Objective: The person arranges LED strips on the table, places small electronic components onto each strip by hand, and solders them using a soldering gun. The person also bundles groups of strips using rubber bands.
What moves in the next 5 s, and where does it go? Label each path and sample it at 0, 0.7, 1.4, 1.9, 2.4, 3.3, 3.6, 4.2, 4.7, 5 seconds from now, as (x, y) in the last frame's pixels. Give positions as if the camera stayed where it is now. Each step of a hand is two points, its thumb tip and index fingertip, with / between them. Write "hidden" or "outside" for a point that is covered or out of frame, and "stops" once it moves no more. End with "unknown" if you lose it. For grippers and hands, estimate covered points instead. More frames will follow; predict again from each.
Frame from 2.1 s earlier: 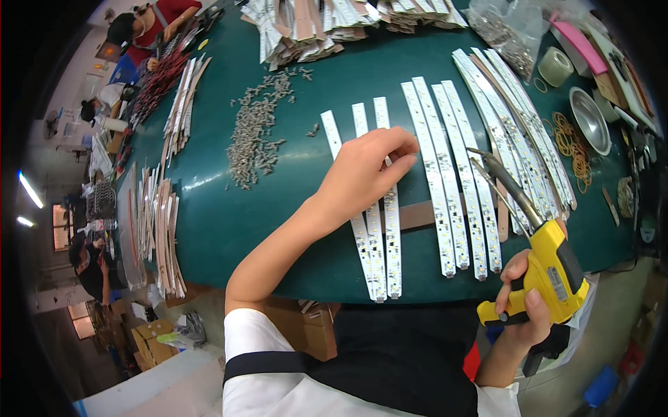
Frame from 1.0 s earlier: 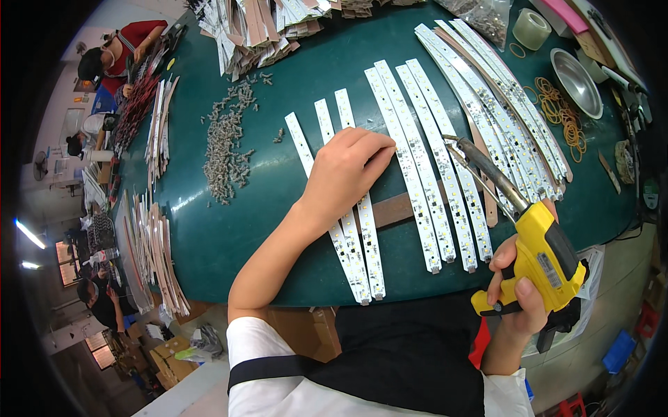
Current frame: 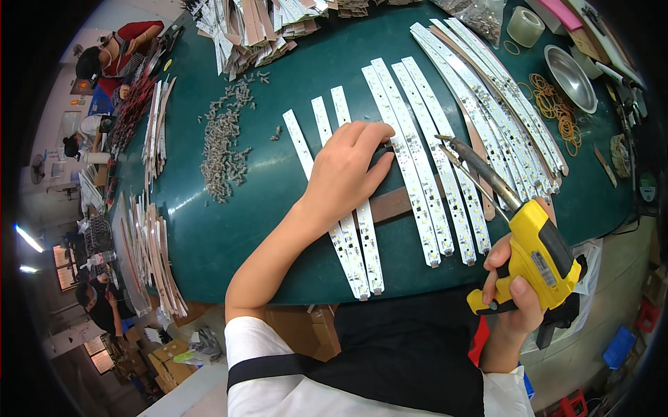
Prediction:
yellow soldering gun: (538, 246) (524, 237) (495, 210) (505, 213) (503, 212) (572, 237) (572, 243) (475, 232) (476, 231) (534, 234)
white LED strip: (405, 165) (405, 165) (405, 165) (405, 165) (405, 165) (406, 162) (378, 175) stops
right hand: (518, 272)/(534, 204) (505, 265)/(520, 191) (472, 243)/(485, 172) (477, 248)/(492, 174) (474, 246)/(490, 175) (553, 261)/(567, 199) (552, 270)/(562, 203) (451, 264)/(464, 194) (452, 264)/(467, 191) (515, 265)/(521, 197)

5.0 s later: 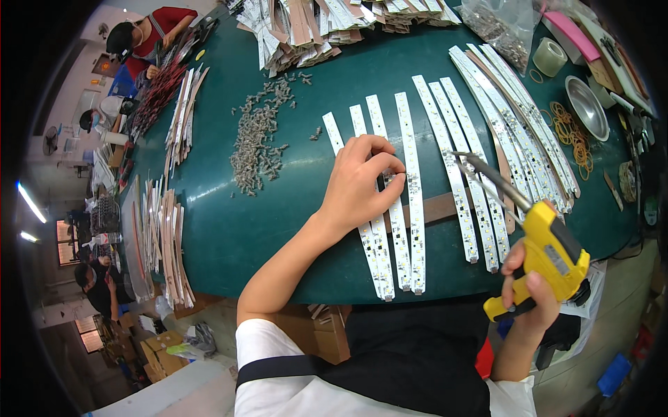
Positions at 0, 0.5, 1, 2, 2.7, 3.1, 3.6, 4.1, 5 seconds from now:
yellow soldering gun: (550, 246) (593, 235) (597, 237) (593, 228) (595, 229) (596, 230) (591, 219) (592, 222) (594, 226)
white LED strip: (365, 229) (365, 229) (365, 229) (369, 181) (366, 176) (227, 177) (169, 234) (184, 205) (208, 220)
white LED strip: (378, 223) (378, 223) (378, 223) (378, 223) (369, 178) (231, 177) (171, 233) (186, 205) (210, 219)
white LED strip: (396, 211) (396, 211) (396, 211) (396, 211) (378, 177) (235, 175) (173, 231) (188, 204) (212, 218)
white LED strip: (413, 186) (413, 186) (413, 186) (413, 186) (424, 177) (267, 149) (178, 226) (190, 203) (217, 213)
left hand: (397, 177)/(397, 172) (393, 179)/(394, 166) (379, 262)/(377, 238) (380, 241)/(352, 224) (398, 255)/(369, 199) (274, 241)/(224, 212) (183, 263)/(162, 246) (200, 248)/(178, 234) (234, 196)/(226, 189)
right hand: (534, 272)/(539, 214) (588, 260)/(586, 215) (589, 262)/(590, 222) (585, 255)/(582, 209) (587, 255)/(585, 214) (588, 254)/(584, 231) (590, 252)/(584, 219) (588, 251)/(584, 217) (585, 250)/(583, 218)

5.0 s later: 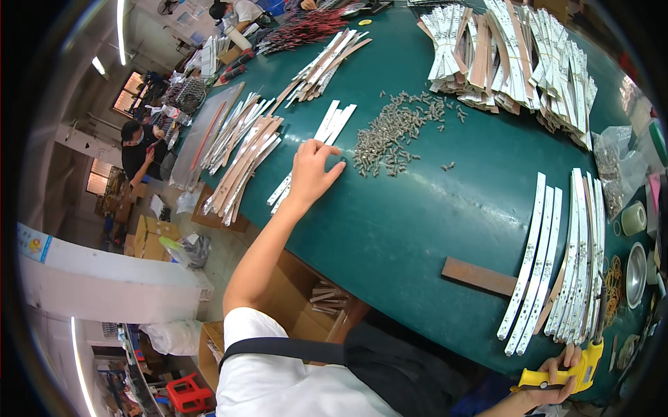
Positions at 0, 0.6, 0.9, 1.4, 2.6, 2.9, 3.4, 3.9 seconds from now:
yellow soldering gun: (588, 362) (587, 362) (586, 365) (585, 364) (542, 360) (538, 352) (534, 343) (534, 342)
left hand: (336, 164)/(333, 153) (339, 161)/(341, 150) (343, 159)/(343, 151) (503, 247)/(514, 244) (472, 240)/(478, 235) (472, 239)/(477, 235) (470, 242)/(476, 238) (471, 245)/(477, 242)
right hand: (571, 376)/(583, 352) (569, 377)/(577, 361) (569, 379)/(587, 346) (569, 379)/(590, 342) (523, 374)/(552, 325) (515, 366)/(546, 317) (511, 353)/(542, 309) (511, 352)/(541, 308)

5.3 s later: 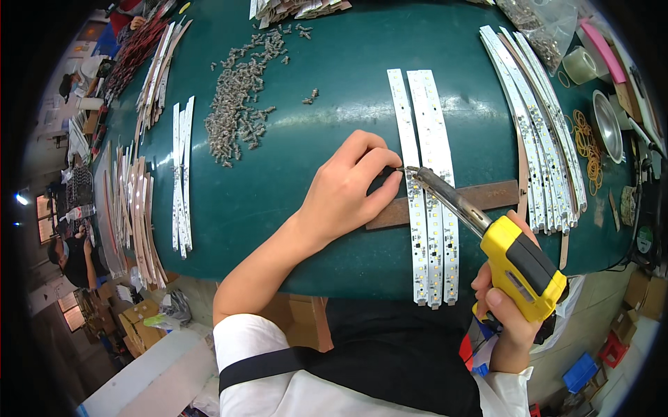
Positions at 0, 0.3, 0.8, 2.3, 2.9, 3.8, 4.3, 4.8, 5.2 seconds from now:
yellow soldering gun: (519, 262) (543, 263) (568, 261) (573, 262) (576, 265) (570, 267) (563, 269) (547, 267) (545, 265)
left hand: (391, 174)/(393, 163) (391, 173)/(393, 162) (252, 106)/(254, 94) (276, 110)/(281, 87) (274, 184)/(278, 166) (419, 181)/(429, 178) (410, 166)/(413, 152) (408, 168)/(412, 163) (409, 166)/(412, 161)
right hand: (487, 291)/(507, 215) (513, 291)/(534, 211) (550, 283)/(566, 219) (551, 282)/(565, 225) (553, 287)/(562, 236) (552, 288)/(560, 227) (543, 294)/(552, 227) (525, 294)/(537, 222) unknown

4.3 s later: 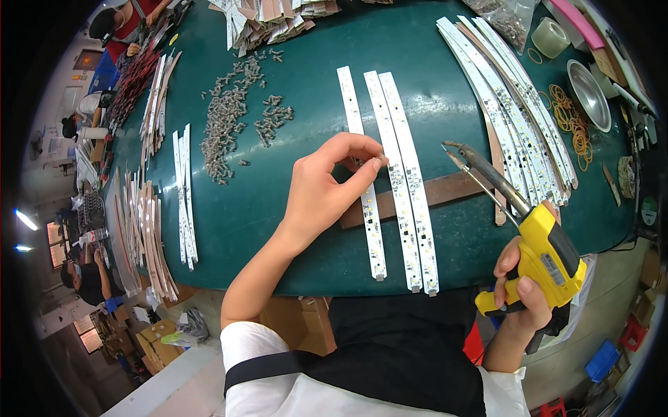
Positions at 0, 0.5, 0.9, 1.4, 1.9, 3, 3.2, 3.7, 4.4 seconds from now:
yellow soldering gun: (549, 250) (530, 250) (527, 248) (523, 245) (506, 237) (519, 239) (547, 234) (552, 220) (551, 219)
left hand: (376, 166)/(378, 153) (379, 168)/(381, 162) (380, 166)/(381, 160) (380, 168)/(388, 163) (377, 172)/(379, 159) (378, 168)/(380, 159) (375, 169)/(374, 161) (225, 171)/(225, 162) (228, 154)/(229, 148)
right hand: (526, 278)/(535, 208) (504, 279)/(518, 204) unknown

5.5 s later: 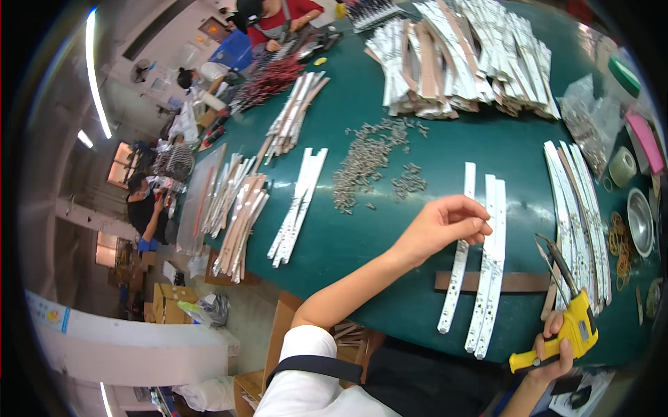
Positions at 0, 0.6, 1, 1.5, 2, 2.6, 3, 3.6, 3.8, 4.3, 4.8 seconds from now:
yellow soldering gun: (577, 323) (579, 320) (580, 319) (579, 319) (580, 319) (555, 332) (552, 332) (560, 336) (583, 329) (544, 321) (562, 328)
white LED strip: (462, 248) (462, 248) (462, 248) (462, 248) (462, 248) (462, 248) (462, 248) (462, 248) (462, 248) (459, 246) (448, 228)
white LED strip: (487, 261) (487, 261) (475, 258) (475, 257) (475, 257) (475, 257) (475, 257) (475, 257) (475, 257) (474, 252) (465, 235)
white LED strip: (498, 266) (498, 266) (498, 266) (498, 266) (498, 266) (498, 266) (498, 266) (498, 266) (498, 266) (493, 259) (486, 238)
left hand: (478, 224)/(485, 215) (481, 243)/(482, 235) (480, 250)/(481, 245) (483, 252)/(480, 248) (484, 253)/(479, 249) (480, 257)/(485, 248) (482, 257)/(484, 249) (481, 258)/(483, 250) (471, 238)/(471, 222) (457, 312)/(449, 307) (451, 315)/(448, 297)
right hand: (564, 339)/(570, 304) (568, 338)/(577, 288) (567, 338)/(578, 286) (568, 339)/(578, 286) (567, 338)/(576, 286) (532, 349)/(557, 296) (527, 351)/(549, 300) (533, 354)/(561, 300) (561, 350)/(570, 305) (529, 344)/(525, 307) (543, 353)/(540, 330)

